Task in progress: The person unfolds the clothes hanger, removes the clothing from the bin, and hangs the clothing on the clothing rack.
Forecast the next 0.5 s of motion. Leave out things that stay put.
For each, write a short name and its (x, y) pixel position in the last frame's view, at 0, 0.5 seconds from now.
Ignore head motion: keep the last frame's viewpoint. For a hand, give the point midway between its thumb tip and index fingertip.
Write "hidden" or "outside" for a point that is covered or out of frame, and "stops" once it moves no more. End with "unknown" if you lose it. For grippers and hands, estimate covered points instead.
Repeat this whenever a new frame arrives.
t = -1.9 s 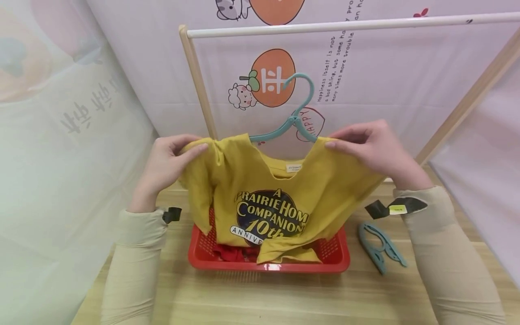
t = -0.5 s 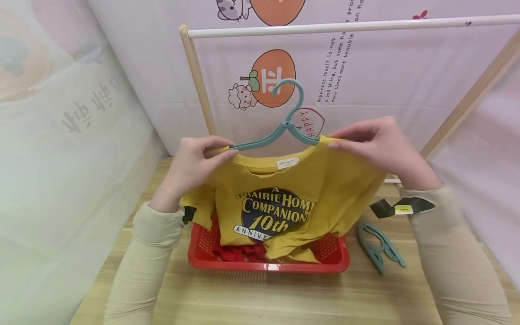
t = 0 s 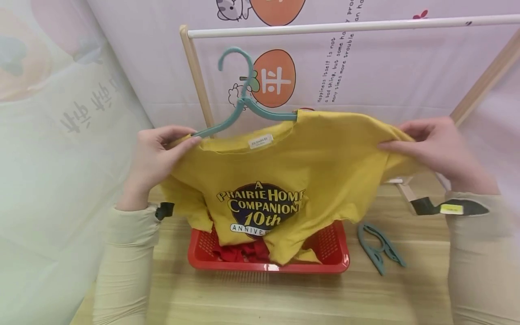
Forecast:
teal folding hanger: (243, 102) (277, 112)
left hand: (204, 138) (228, 140)
right hand: (386, 145) (362, 146)

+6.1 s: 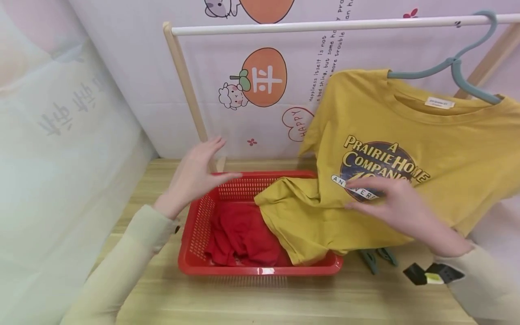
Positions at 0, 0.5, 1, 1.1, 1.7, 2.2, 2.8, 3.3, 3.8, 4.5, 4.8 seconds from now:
yellow printed T-shirt: (386, 170) (386, 170) (382, 167) (381, 166) (393, 152) (394, 157) (393, 156) (394, 155) (395, 154) stops
left hand: (239, 157) (216, 230) unknown
right hand: (352, 197) (334, 242) (345, 228) (349, 218) (419, 146) (438, 167) (366, 185) (357, 171) unknown

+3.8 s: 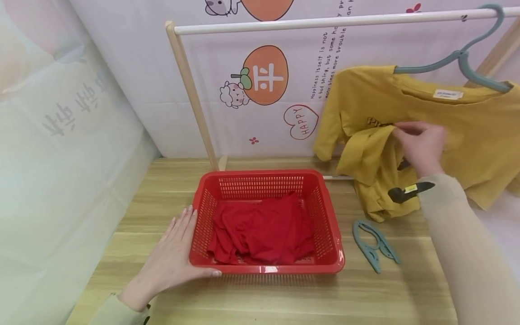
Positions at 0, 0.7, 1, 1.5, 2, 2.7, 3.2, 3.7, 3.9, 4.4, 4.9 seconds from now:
teal folding hanger: (375, 243) (375, 243) (375, 243) (375, 243) (375, 243) (375, 243) (378, 247) (378, 249) (377, 249) (372, 239) (365, 206)

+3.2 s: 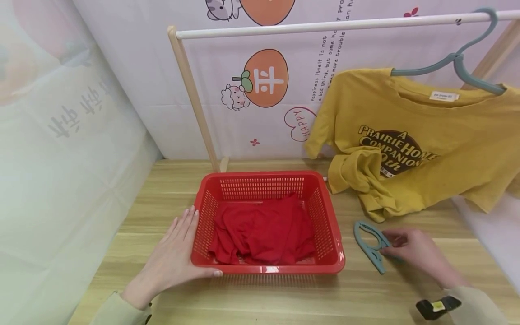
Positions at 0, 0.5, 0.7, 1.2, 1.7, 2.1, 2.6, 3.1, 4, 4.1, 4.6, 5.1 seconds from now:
teal folding hanger: (374, 243) (373, 245) (373, 245) (369, 235) (360, 203) (337, 183) (307, 168) (295, 163) (283, 167) (283, 167) (279, 169) (277, 168)
right hand: (386, 243) (388, 245) (387, 245) (384, 235) (375, 204) (352, 185) (321, 172) (310, 166) (298, 168) (297, 169) (297, 167) (294, 174)

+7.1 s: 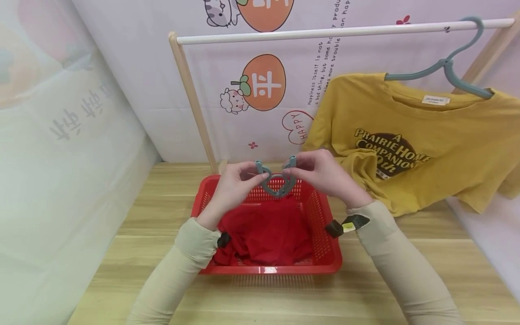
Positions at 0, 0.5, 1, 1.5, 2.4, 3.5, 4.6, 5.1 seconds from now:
teal folding hanger: (277, 181) (275, 179) (273, 174) (276, 158) (276, 130) (275, 144) stops
left hand: (273, 174) (261, 166) (248, 159) (240, 159) (246, 157) (239, 161) (237, 161) (234, 161)
right hand: (290, 173) (302, 166) (314, 153) (323, 143) (324, 138) (309, 159) (312, 163) (319, 158)

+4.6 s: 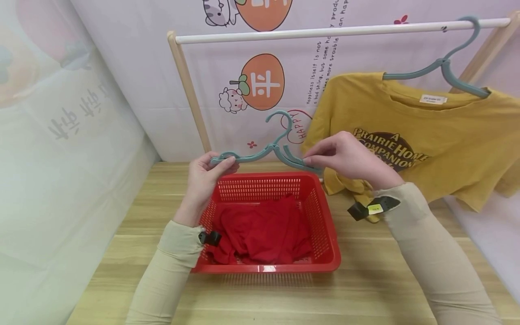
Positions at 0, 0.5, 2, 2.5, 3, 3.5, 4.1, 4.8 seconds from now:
teal folding hanger: (273, 146) (271, 145) (256, 131) (252, 124) (249, 121) (248, 125) (251, 130) (257, 135)
left hand: (236, 160) (233, 160) (225, 154) (224, 153) (223, 152) (220, 153) (222, 154) (226, 157)
right hand: (311, 162) (317, 157) (339, 136) (340, 131) (336, 133) (335, 139) (345, 131) (324, 152)

